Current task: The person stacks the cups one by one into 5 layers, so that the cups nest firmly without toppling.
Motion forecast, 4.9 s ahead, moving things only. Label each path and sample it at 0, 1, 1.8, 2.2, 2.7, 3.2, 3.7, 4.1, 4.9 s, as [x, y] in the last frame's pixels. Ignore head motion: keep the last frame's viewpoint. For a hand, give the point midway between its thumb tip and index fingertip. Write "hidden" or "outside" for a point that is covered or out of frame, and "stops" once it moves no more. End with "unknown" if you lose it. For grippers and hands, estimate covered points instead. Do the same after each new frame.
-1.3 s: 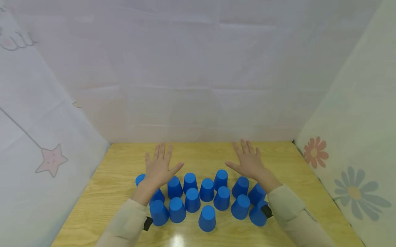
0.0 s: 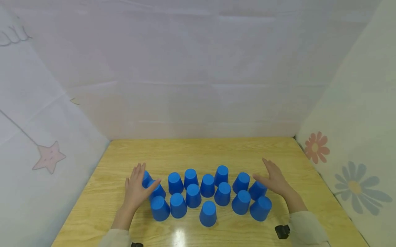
blue plastic cup: [257, 190] [257, 190] [258, 189] [259, 187] [260, 187] [262, 182] [266, 169] [262, 158] [245, 141]
left hand: [146, 172] [148, 182] [147, 186] stops
right hand: [254, 168] [258, 180] [253, 184] [255, 183] [256, 182] [259, 176] [263, 164] [260, 153] [241, 135]

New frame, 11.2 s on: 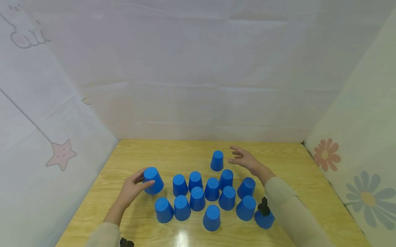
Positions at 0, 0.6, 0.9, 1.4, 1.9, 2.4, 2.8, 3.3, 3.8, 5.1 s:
blue plastic cup: [153, 180] [155, 170] [157, 166] [167, 159] [177, 154] [186, 153] [191, 153] [197, 154] [201, 155] [203, 156]
left hand: [146, 175] [147, 164] [150, 159] [160, 153] [170, 148] [179, 147] [185, 147] [192, 148] [195, 149] [198, 150]
right hand: [224, 154] [238, 160] [246, 166] [259, 177] [263, 187] [264, 198] [263, 205] [261, 208] stops

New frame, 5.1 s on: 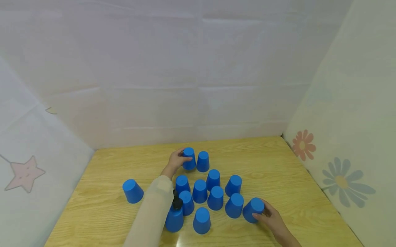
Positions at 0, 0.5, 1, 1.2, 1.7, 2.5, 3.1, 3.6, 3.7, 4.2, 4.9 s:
blue plastic cup: [253, 210] [254, 210] [254, 211] [254, 211] [254, 211] [253, 211] [253, 211] [254, 212] [254, 212] [256, 211] [260, 191]
blue plastic cup: [174, 220] [174, 220] [173, 221] [173, 221] [173, 221] [174, 224] [173, 226] stops
right hand: [249, 206] [249, 206] [249, 206] [249, 206] [249, 206] [249, 206] [249, 207] [250, 207] [250, 207] [252, 205] [257, 186]

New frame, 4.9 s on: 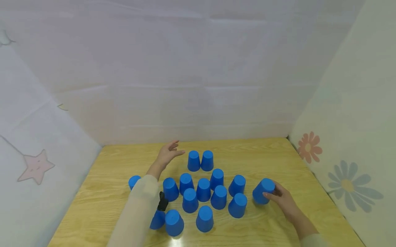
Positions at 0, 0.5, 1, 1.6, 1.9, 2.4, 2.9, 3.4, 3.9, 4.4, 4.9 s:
blue plastic cup: [264, 191] [260, 178] [255, 171] [245, 166] [243, 165] [238, 164] [231, 163] [229, 163] [226, 161] [224, 162] [222, 161]
right hand: [260, 186] [256, 173] [251, 167] [241, 162] [238, 161] [233, 160] [226, 158] [225, 159] [221, 157] stops

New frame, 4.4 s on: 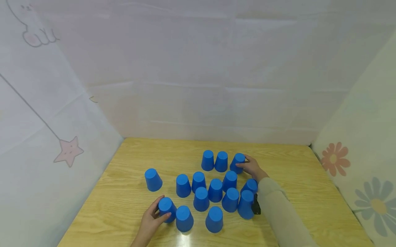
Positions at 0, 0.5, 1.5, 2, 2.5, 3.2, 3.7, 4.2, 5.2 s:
blue plastic cup: [167, 209] [167, 209] [168, 209] [168, 210] [166, 209] [163, 198] [164, 185] [167, 171] [183, 156]
left hand: [163, 203] [163, 204] [163, 205] [163, 205] [161, 203] [158, 193] [158, 182] [162, 167] [178, 152]
right hand: [233, 160] [232, 160] [233, 159] [237, 161] [240, 161] [247, 164] [255, 172] [258, 180] [257, 192]

